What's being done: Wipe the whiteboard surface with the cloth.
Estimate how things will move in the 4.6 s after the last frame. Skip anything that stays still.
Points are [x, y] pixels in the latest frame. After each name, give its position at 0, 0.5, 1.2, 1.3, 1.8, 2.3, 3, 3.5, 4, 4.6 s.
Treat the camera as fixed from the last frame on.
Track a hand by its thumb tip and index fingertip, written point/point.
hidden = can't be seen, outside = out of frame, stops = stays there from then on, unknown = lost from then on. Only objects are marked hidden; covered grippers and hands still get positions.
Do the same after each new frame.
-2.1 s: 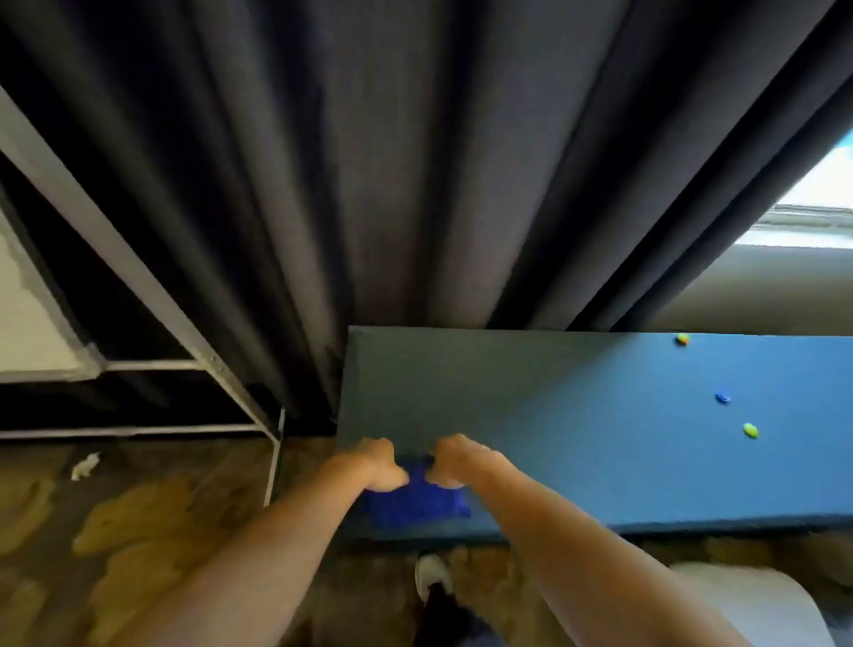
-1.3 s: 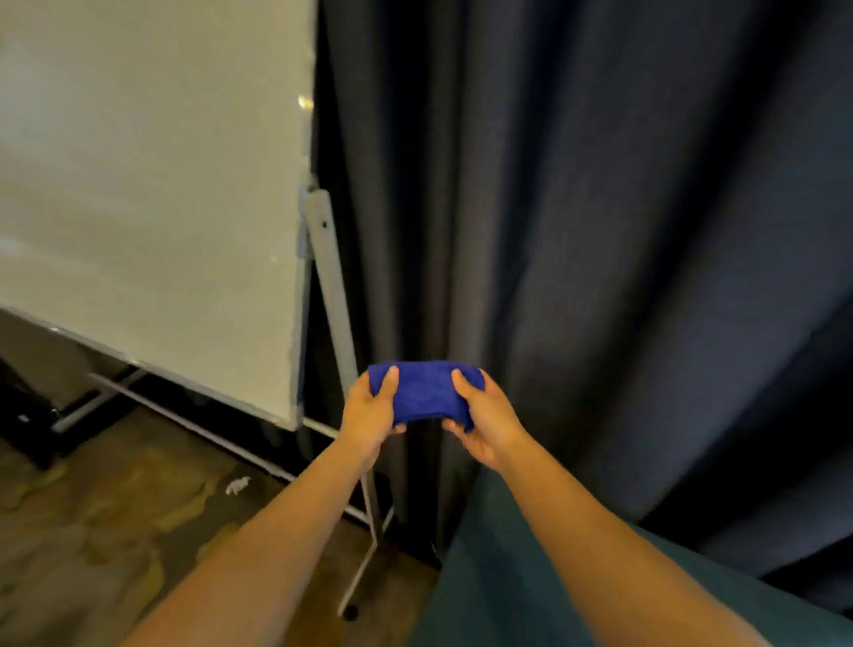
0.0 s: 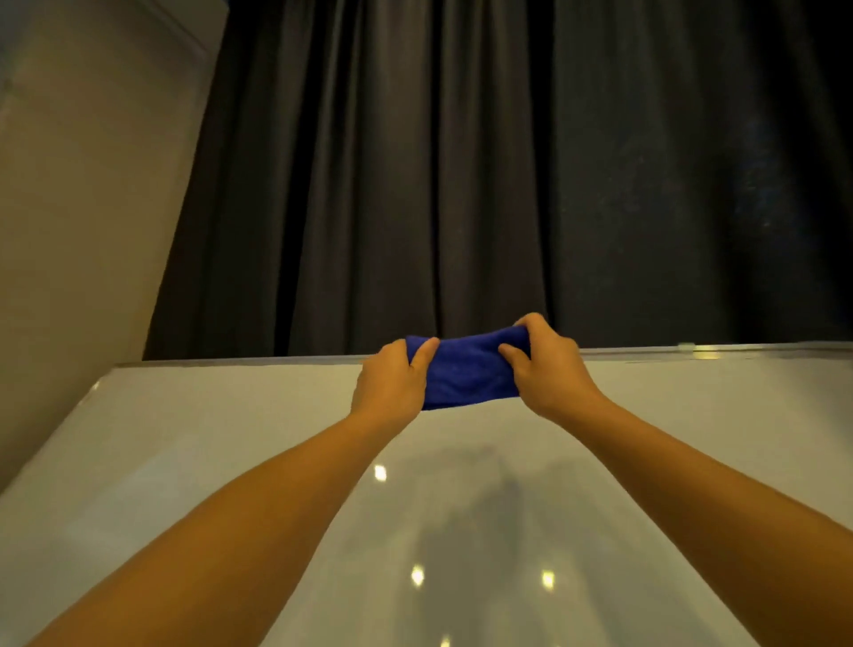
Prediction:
blue cloth: [467, 370] [425, 359] [465, 364] [449, 367] [527, 365] [556, 367] [539, 362] [729, 356] [668, 375] [851, 385]
left hand: [429, 334]/[419, 359] [406, 333]/[395, 346] [419, 381]/[415, 347] [424, 387]/[417, 345] [423, 394]/[416, 346] [420, 396]/[411, 348] [467, 406]/[458, 352] [629, 442]/[584, 370] [659, 437]/[607, 367] [760, 483]/[705, 388]
right hand: [504, 341]/[509, 335] [445, 349]/[439, 323] [417, 379]/[448, 338] [413, 392]/[430, 349] [494, 372]/[516, 336] [513, 365]/[559, 337] [524, 388]/[533, 356] [689, 386]/[719, 344] [644, 415]/[647, 373] [776, 408]/[851, 386]

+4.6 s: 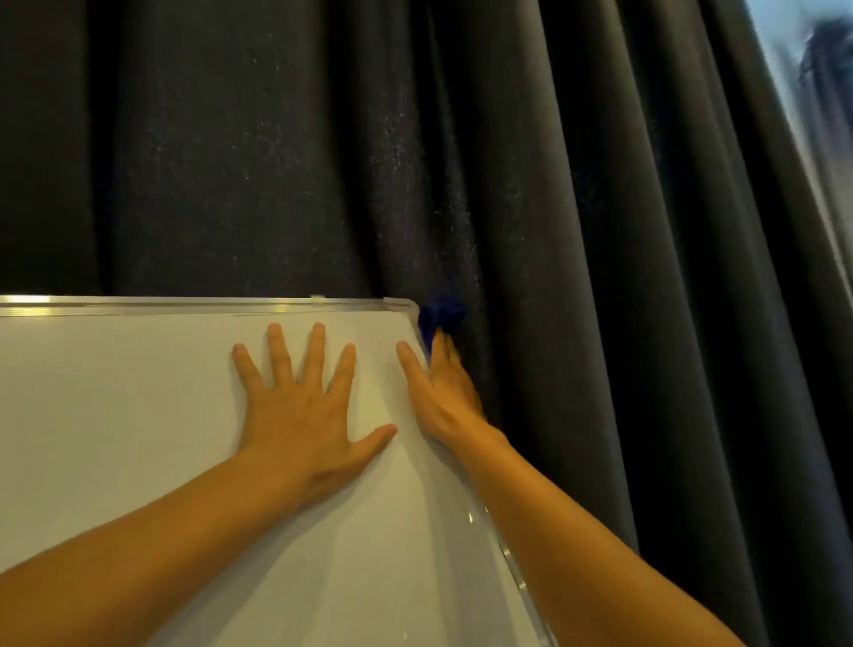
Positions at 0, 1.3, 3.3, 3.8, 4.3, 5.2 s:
blue cloth: [441, 323] outside outside outside hidden hidden
left hand: [392, 422]/[345, 331] outside outside outside outside unknown
right hand: [399, 346]/[436, 326] outside outside unknown

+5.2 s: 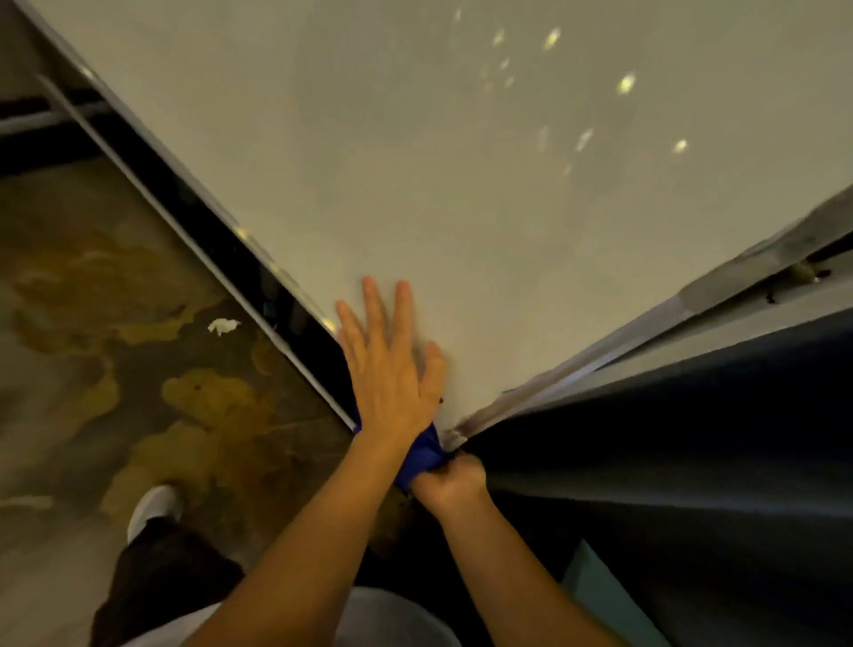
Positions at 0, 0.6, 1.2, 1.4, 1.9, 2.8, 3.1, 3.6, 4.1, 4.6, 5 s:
blue cloth: [420, 456] [406, 455] [359, 389] [370, 417] [358, 367] [254, 280] [192, 213] [190, 196] [74, 73] [73, 82] outside
left hand: [428, 341]/[395, 287] [360, 308]/[399, 327] [391, 365]/[406, 366] [394, 373]/[391, 371] [376, 379]/[388, 380] [301, 300]/[319, 312] [282, 274]/[308, 280] [258, 243]/[284, 244] [196, 162]/[228, 175] [152, 118]/[185, 132] [78, 63]/[106, 64]
right hand: [437, 440]/[424, 417] [440, 411]/[388, 420] [389, 366]/[360, 370] [394, 412]/[373, 390] [369, 351]/[358, 340] [280, 289]/[281, 256] [226, 229]/[219, 207] [191, 190]/[185, 187] [98, 77]/[102, 71] [90, 75]/[93, 77] outside

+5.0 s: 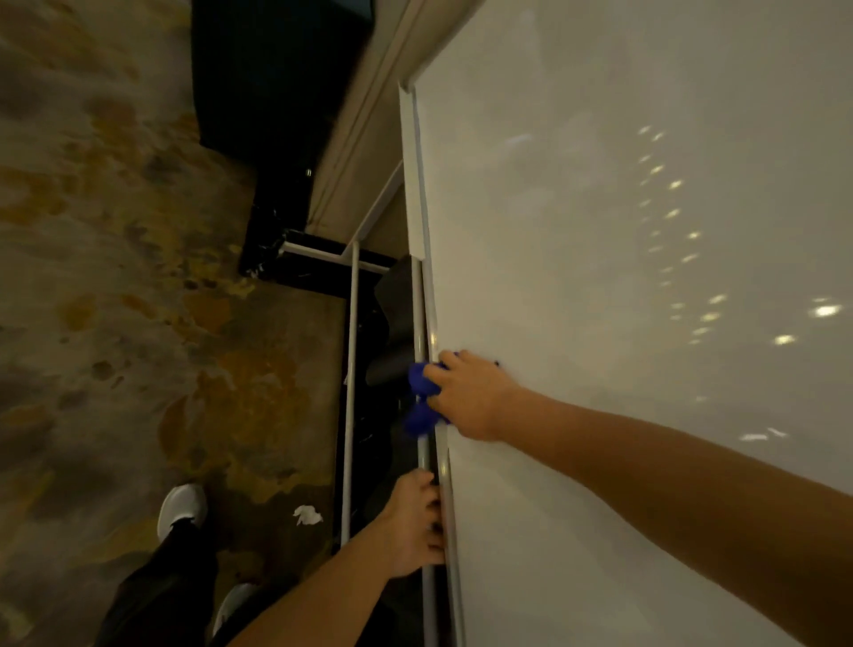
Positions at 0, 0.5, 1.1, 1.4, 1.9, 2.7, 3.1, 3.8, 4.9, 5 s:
blue cloth: [426, 396] [433, 300] [431, 178] [426, 165] [417, 120] [417, 60] [420, 81] [432, 15] outside outside
left hand: [438, 479]/[460, 503] [444, 367]/[460, 403] [394, 213]/[430, 239] [411, 168]/[439, 196] [416, 117]/[437, 139] [414, 97]/[431, 97] [425, 84]/[430, 84] [416, 73]/[421, 77] [484, 10]/[488, 24] outside
right hand: [446, 409]/[437, 397] [455, 298]/[443, 293] [424, 195]/[427, 192] [423, 155]/[418, 153] [418, 121]/[408, 99] [418, 64]/[416, 73] [431, 54]/[427, 62] [435, 16]/[437, 17] outside outside

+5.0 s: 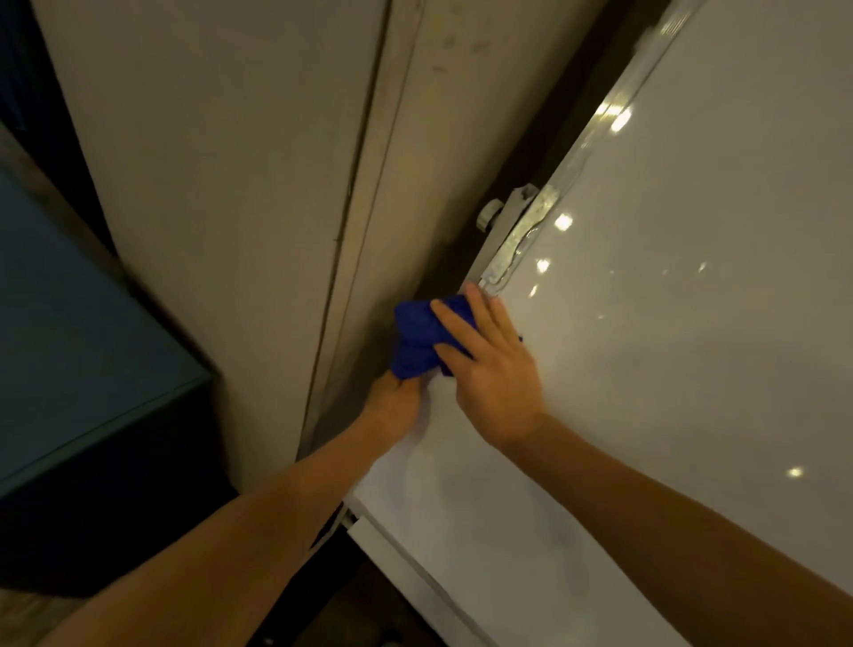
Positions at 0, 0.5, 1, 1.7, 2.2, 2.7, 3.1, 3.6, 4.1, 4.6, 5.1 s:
blue cloth: [432, 335] [553, 169] [659, 4] outside outside outside outside outside outside outside hidden
left hand: [420, 361]/[431, 368] [547, 197]/[528, 186] [664, 199]/[619, 105] [728, 168]/[690, 58] [828, 57]/[745, 4] outside outside outside outside outside outside
right hand: [449, 359]/[435, 339] [559, 219]/[545, 179] [664, 46]/[653, 1] [686, 13]/outside outside outside outside outside outside unknown

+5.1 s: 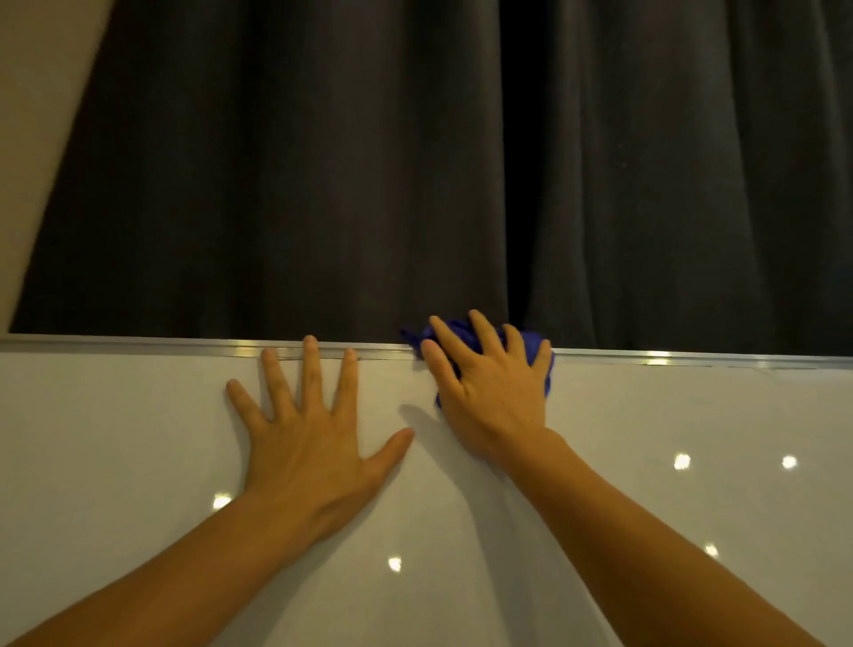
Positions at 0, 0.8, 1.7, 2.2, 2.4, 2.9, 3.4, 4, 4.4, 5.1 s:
blue cloth: [477, 352] [592, 371] [728, 360] [748, 351] [751, 363] [842, 362] outside outside outside outside
left hand: [407, 427]/[342, 344] [517, 457]/[442, 366] [775, 438]/[686, 364] [786, 434]/[676, 360] [841, 443]/[746, 364] outside/[768, 370] outside outside outside outside
right hand: [434, 351]/[441, 312] [582, 316]/[592, 353] [729, 330]/[715, 330] [738, 357]/[727, 336] [748, 379]/[732, 333] outside/[828, 333] outside outside outside outside

